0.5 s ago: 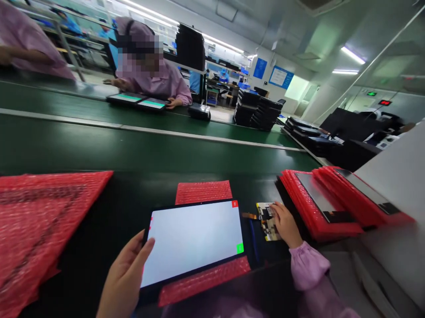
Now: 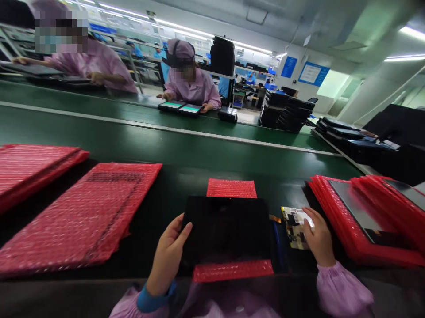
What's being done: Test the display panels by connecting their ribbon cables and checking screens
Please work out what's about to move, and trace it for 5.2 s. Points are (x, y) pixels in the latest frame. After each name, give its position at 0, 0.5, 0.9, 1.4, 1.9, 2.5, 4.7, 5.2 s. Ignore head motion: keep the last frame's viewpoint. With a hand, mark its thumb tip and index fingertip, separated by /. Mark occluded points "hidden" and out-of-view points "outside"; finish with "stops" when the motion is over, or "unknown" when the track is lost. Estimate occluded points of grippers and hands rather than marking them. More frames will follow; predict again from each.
tablet display panel: (227, 231) (231, 226) (234, 222) (238, 223) stops
orange ribbon cable: (275, 218) (261, 214) (247, 210) (248, 209) (247, 210) (245, 210) (289, 234) (289, 234)
blue pry tool: (278, 245) (278, 245) (278, 245) (278, 245) (278, 238) (252, 242) (271, 239) (271, 239)
red bubble wrap sleeve: (83, 215) (83, 215) (83, 215) (83, 215) (83, 215) (83, 215) (83, 215) (94, 216)
left hand: (194, 221)/(192, 212) (208, 226)/(203, 210) (211, 228)/(210, 213) (227, 234)/(229, 214) (223, 227)/(222, 209) (220, 227)/(220, 211) (66, 210)/(64, 200) (34, 211)/(24, 217)

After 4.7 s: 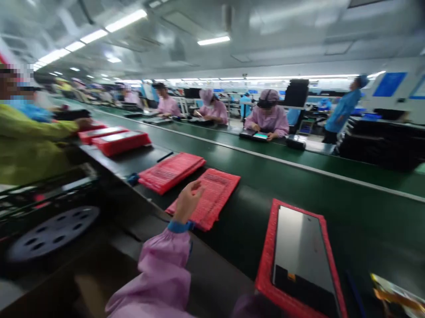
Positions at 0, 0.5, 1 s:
red bubble wrap sleeve: (209, 195) (207, 197) (257, 221)
left hand: (203, 188)/(202, 183) (189, 185)/(185, 187) (231, 193)/(230, 193)

